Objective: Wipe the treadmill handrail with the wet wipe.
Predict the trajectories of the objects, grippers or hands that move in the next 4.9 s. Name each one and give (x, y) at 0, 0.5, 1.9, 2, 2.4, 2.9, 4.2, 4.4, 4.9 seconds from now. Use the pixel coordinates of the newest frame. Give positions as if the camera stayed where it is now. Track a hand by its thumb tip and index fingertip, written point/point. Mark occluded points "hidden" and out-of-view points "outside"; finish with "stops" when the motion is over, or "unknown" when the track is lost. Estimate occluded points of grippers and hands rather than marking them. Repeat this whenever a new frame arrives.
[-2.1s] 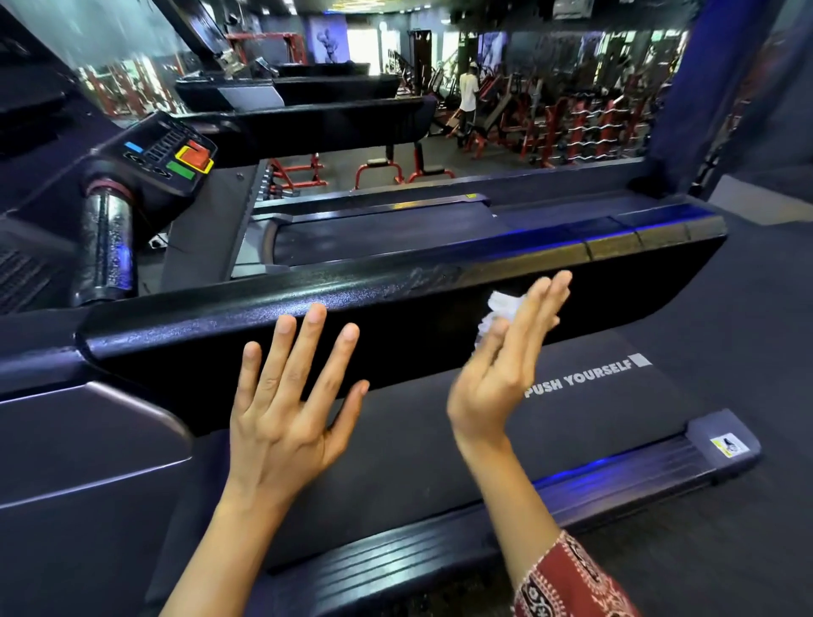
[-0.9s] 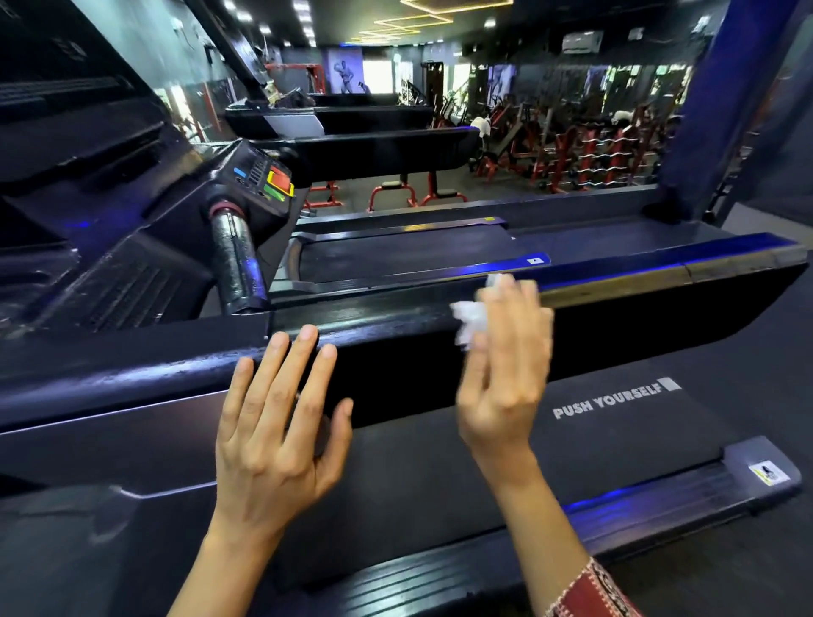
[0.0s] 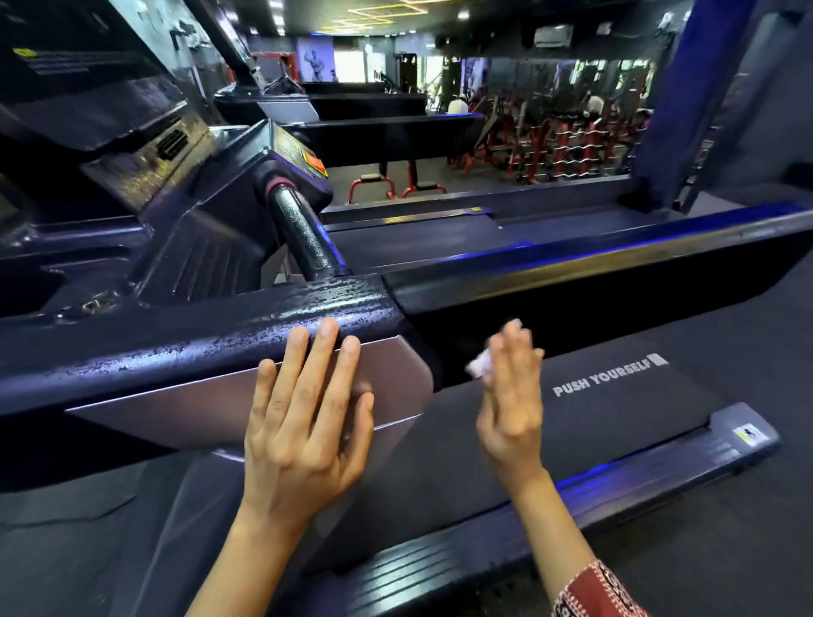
white wet wipe: (484, 364) (560, 351) (607, 340) (654, 323) (793, 293) (727, 303) (687, 289) (754, 260) (661, 254)
left hand: (355, 380)/(341, 330) (411, 371)/(407, 319) (572, 349)/(588, 300) (597, 343)/(616, 294) (671, 312)/(689, 263) (686, 298)/(703, 250) (661, 306)/(683, 259) (640, 310)/(661, 263) (590, 312)/(603, 263)
right hand: (498, 362)/(516, 320) (553, 353)/(577, 320) (648, 335)/(623, 309) (687, 324)/(668, 298) (806, 299)/outside (736, 308)/(772, 272) (697, 299)/(717, 260) (751, 270)/(763, 251) (660, 276)/(665, 242)

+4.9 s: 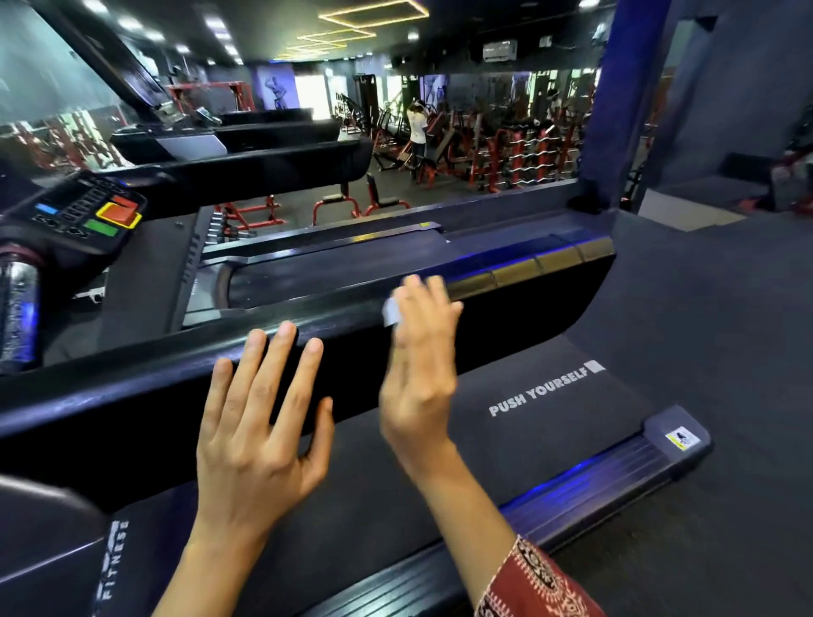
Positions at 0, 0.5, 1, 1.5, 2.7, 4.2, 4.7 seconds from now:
white wet wipe: (394, 310) (235, 376) (165, 448) (161, 443) (201, 334) outside outside
left hand: (313, 387)/(301, 334) (216, 412)/(194, 357) (70, 466)/(20, 412) outside outside outside outside
right hand: (396, 336)/(397, 296) (281, 387)/(253, 334) (240, 441)/(204, 392) (205, 445)/(158, 395) (215, 355)/(218, 330) outside outside/(3, 422)

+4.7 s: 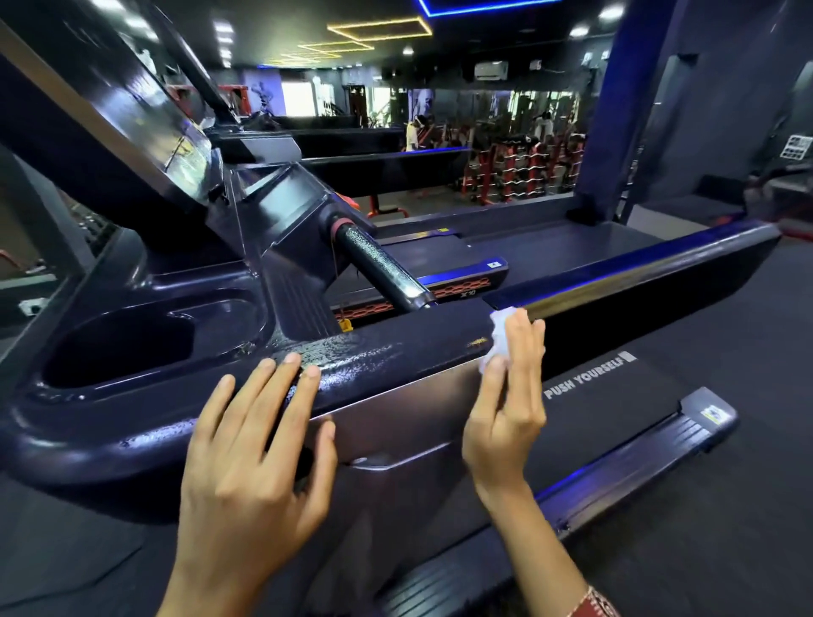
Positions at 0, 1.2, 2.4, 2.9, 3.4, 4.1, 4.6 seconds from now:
white wet wipe: (499, 336) (127, 428) (281, 449) (397, 401) (517, 355) (790, 366) outside
left hand: (314, 413)/(302, 367) (59, 481)/(35, 418) (208, 485)/(177, 436) (324, 444)/(306, 397) (383, 418)/(370, 369) (742, 388)/(729, 357) outside
right hand: (501, 355)/(509, 320) (144, 440)/(155, 390) (283, 467)/(277, 425) (424, 414)/(442, 371) (515, 371)/(539, 333) outside/(803, 359) outside

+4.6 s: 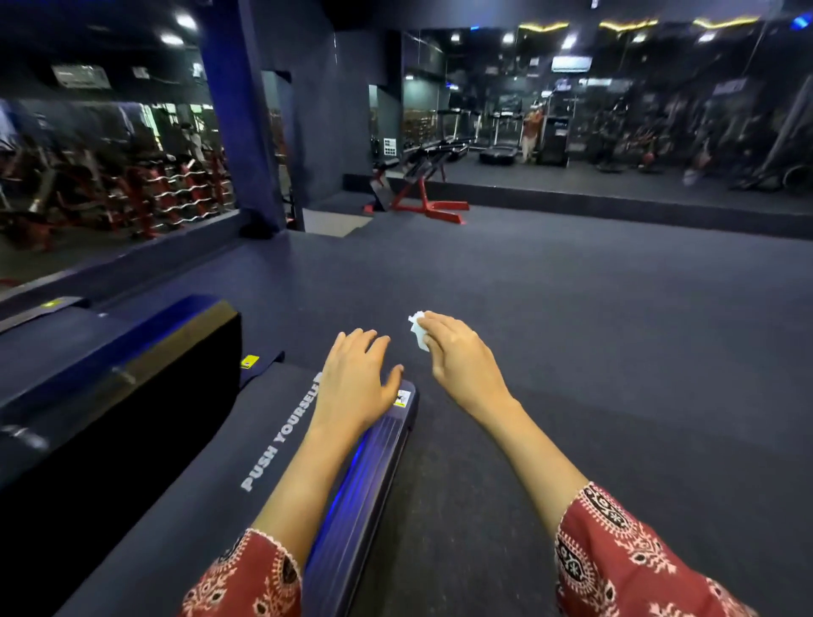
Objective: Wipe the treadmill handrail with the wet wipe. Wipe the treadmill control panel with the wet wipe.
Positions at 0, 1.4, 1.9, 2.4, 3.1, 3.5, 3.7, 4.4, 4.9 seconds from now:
white wet wipe: (419, 329) (209, 265) (9, 227) outside hidden hidden hidden hidden hidden
left hand: (389, 371)/(376, 345) (218, 295)/(193, 287) (36, 258)/outside outside unknown
right hand: (434, 338)/(419, 316) (219, 262)/(203, 261) (15, 223)/outside outside unknown

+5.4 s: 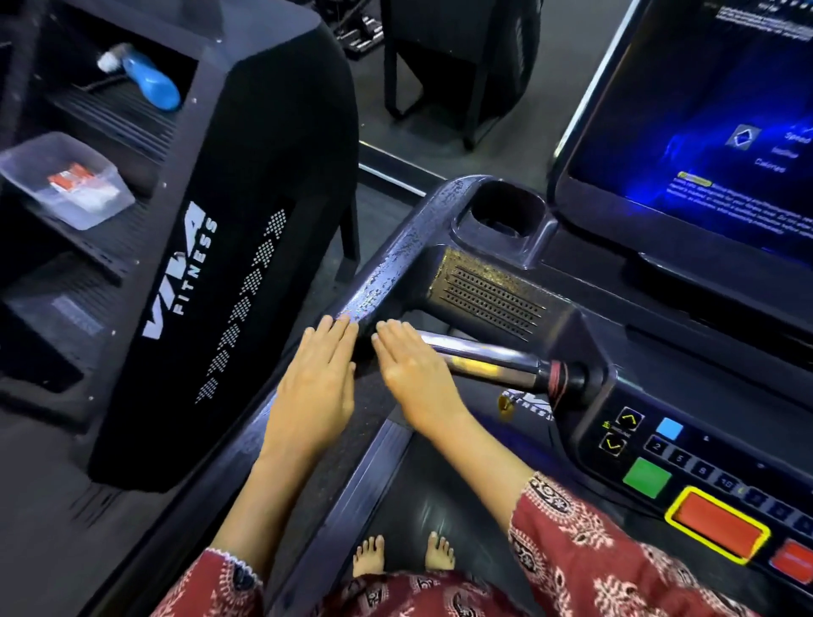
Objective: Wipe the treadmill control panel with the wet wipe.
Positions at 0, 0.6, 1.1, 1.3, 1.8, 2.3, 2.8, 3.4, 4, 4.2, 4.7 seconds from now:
white wet wipe: (458, 347) (389, 343) (347, 300) (293, 369) (381, 256) (402, 239) (411, 219) (430, 204) (371, 269) (394, 240) (339, 300)
left hand: (346, 362)/(345, 328) (339, 371)/(338, 331) (296, 403)/(270, 391) (299, 406)/(271, 394) (338, 362)/(316, 340) (384, 287)/(363, 255) (420, 237)/(403, 219) (415, 237)/(399, 204) (378, 284)/(358, 247) (362, 303)/(340, 266) (306, 414)/(279, 389)
right hand: (396, 353)/(388, 343) (405, 346)/(394, 346) (335, 317)/(330, 310) (313, 349)/(309, 348) (390, 254)/(382, 247) (402, 250)/(392, 224) (416, 214)/(403, 192) (433, 226)/(438, 188) (380, 279)/(371, 276) (395, 241)/(393, 242) (328, 312)/(324, 316)

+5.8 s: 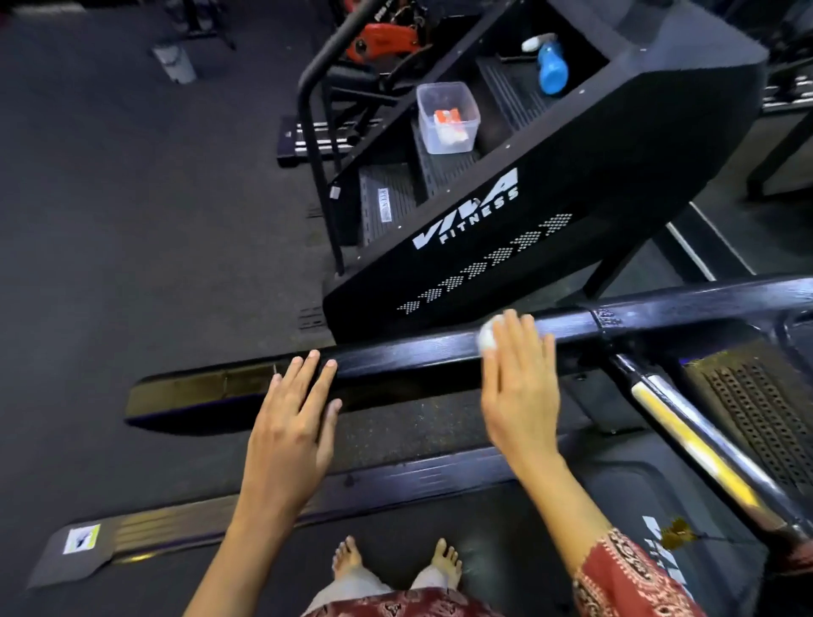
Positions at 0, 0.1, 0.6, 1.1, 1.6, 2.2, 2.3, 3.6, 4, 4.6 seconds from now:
white wet wipe: (489, 335) (488, 332) (351, 346) (258, 366) (281, 361) (297, 360) (270, 370) (246, 376) (352, 342) (339, 362)
left hand: (332, 399)/(325, 362) (314, 404)/(306, 367) (174, 424)/(170, 386) (139, 442)/(129, 396) (144, 447)/(140, 400) (193, 427)/(192, 387) (194, 426)/(193, 386) (208, 419)/(206, 377) (287, 401)/(284, 359) (310, 392)/(302, 354)
right hand: (492, 348)/(500, 322) (467, 347)/(479, 325) (357, 353)/(370, 338) (241, 372)/(260, 354) (280, 366)/(299, 345) (305, 355)/(306, 337) (283, 352)/(283, 339) (255, 399)/(258, 362) (352, 364)/(347, 341) (343, 386)/(343, 353)

